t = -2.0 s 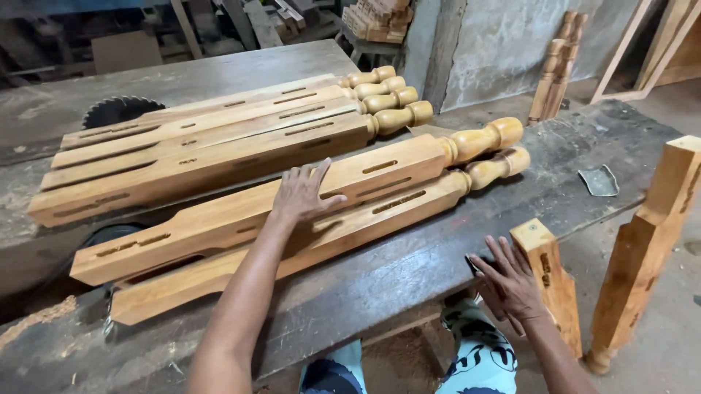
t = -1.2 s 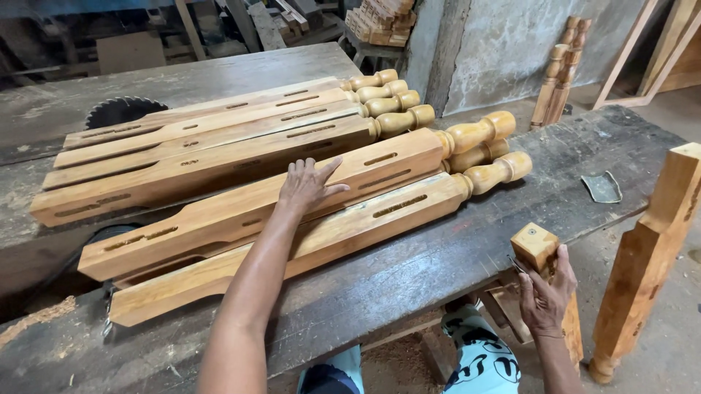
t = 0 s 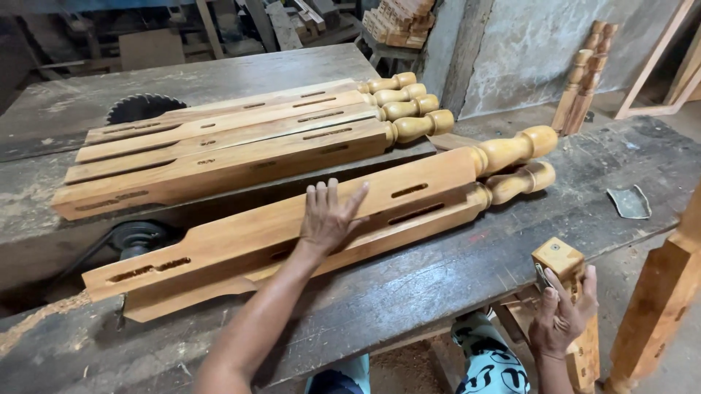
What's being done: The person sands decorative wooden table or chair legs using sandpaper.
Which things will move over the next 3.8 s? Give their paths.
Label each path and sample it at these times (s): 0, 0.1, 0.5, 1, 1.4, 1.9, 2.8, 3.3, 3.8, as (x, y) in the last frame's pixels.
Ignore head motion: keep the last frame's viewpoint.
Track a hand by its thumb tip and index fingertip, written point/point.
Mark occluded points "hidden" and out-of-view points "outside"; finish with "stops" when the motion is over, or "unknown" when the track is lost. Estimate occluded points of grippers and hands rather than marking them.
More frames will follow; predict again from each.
pinkish turned wooden leg with dark knot: (340, 204) (342, 207) (343, 217) (347, 207) (343, 191) (342, 191) (344, 189) (340, 190) (336, 197)
dark folded sandpaper pad: (541, 277) (539, 274) (535, 269) (541, 274) (541, 273) (540, 271) (543, 270) (548, 275) (663, 336)
left hand: (367, 219)/(365, 181) (371, 223)/(368, 186) (369, 230)/(370, 200) (366, 230)/(346, 173) (363, 212)/(341, 159) (363, 212)/(342, 160) (363, 211)/(341, 157) (361, 213)/(341, 158) (475, 260)/(473, 204)
right hand: (550, 286)/(549, 270) (546, 284)/(547, 267) (546, 275)/(544, 259) (556, 274)/(554, 258) (555, 274)/(552, 259) (554, 273)/(551, 259) (556, 271)/(554, 257) (568, 276)/(565, 259) outside/(690, 326)

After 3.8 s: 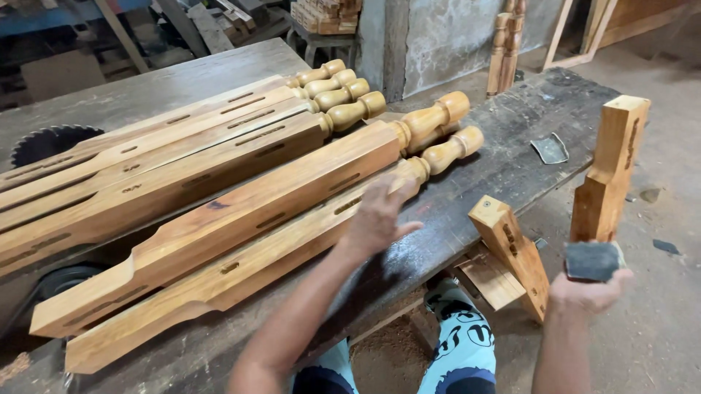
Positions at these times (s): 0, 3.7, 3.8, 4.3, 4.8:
golden turned wooden leg with mortises: (521, 260) (384, 273) (377, 275) (363, 273) (366, 279)
dark folded sandpaper pad: (593, 262) (391, 310) (403, 313) (472, 271) (454, 243)
left hand: (421, 231)/(408, 179) outside outside outside/(137, 386) outside/(132, 386)
right hand: (631, 273)/(612, 248) (405, 298)/(395, 284) (418, 311)/(409, 296) (494, 278)/(481, 270) (459, 249)/(455, 238)

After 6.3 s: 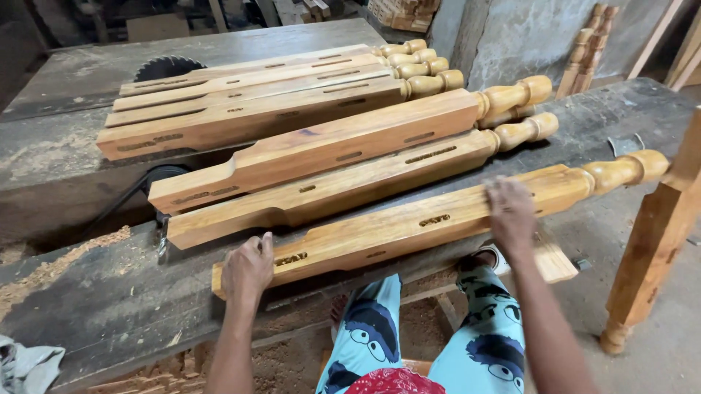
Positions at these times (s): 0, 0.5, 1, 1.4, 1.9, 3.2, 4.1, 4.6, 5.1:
golden turned wooden leg with mortises: (429, 224) (389, 225) stops
dark folded sandpaper pad: (498, 188) (394, 209) (352, 240) (523, 162) (347, 227) (522, 154) (487, 167) (500, 163) (428, 194)
left hand: (267, 234)/(262, 250) (226, 254)/(221, 267) (325, 192)/(321, 189) (274, 227)/(267, 232) (269, 232)/(264, 243) stops
right hand: (489, 190)/(493, 183) (388, 213)/(393, 190) (349, 242)/(342, 231) (508, 159)/(512, 149) (347, 236)/(341, 225) (509, 154)/(508, 153) (489, 167)/(486, 159) (499, 162)/(495, 153) (427, 199)/(421, 186)

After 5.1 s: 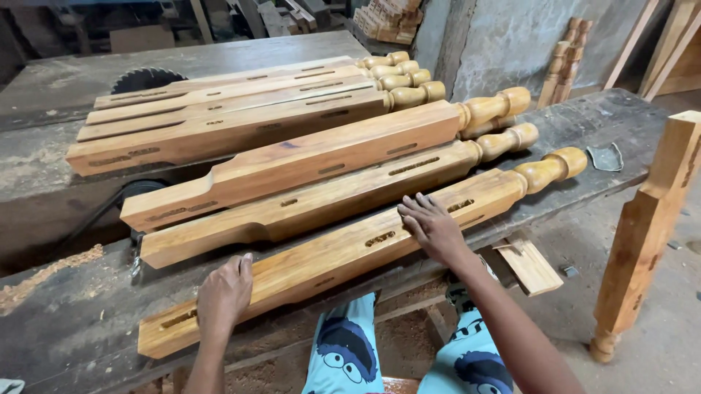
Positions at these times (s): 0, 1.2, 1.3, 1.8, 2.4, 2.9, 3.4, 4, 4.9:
dark folded sandpaper pad: (411, 210) (524, 181) (524, 179) (515, 184) (507, 190) (502, 176) (526, 186) (526, 184) (413, 223)
right hand: (410, 215)/(404, 202) (515, 178)/(513, 169) (522, 180)/(519, 171) (510, 180)/(509, 176) (505, 201)/(510, 176) (502, 181)/(501, 168) (523, 191)/(522, 184) (524, 188)/(523, 180) (416, 223)/(408, 221)

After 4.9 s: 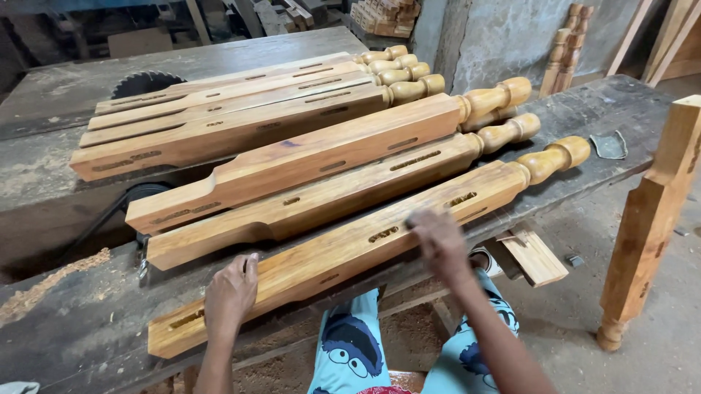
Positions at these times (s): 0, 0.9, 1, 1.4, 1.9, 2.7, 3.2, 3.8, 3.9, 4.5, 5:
dark folded sandpaper pad: (414, 222) (453, 203) (495, 180) (397, 223) (491, 176) (498, 164) (398, 210) (401, 213) (352, 250) (453, 201) (405, 223)
right hand: (418, 223)/(409, 221) (453, 209)/(449, 203) (491, 185)/(488, 178) (398, 228)/(390, 228) (487, 178)/(485, 173) (485, 167)/(488, 158) (407, 214)/(401, 202) (404, 218)/(400, 210) (363, 253)/(358, 240) (453, 198)/(448, 198) (405, 226)/(395, 225)

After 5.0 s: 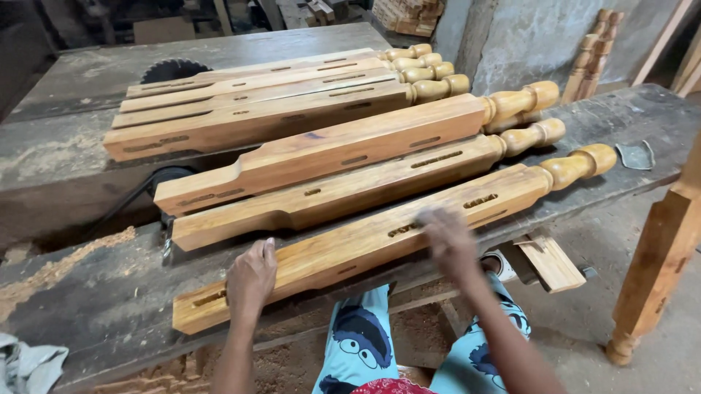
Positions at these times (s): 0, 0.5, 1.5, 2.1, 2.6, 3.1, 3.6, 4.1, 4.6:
dark folded sandpaper pad: (424, 219) (371, 241) (353, 252) (496, 171) (512, 167) (473, 175) (403, 208) (525, 176) (375, 249)
right hand: (424, 222)/(414, 221) (375, 246)/(368, 240) (362, 258)/(357, 248) (484, 175)/(487, 171) (505, 166)/(508, 163) (473, 175)/(474, 168) (410, 213)/(405, 211) (522, 177)/(524, 172) (383, 259)/(380, 244)

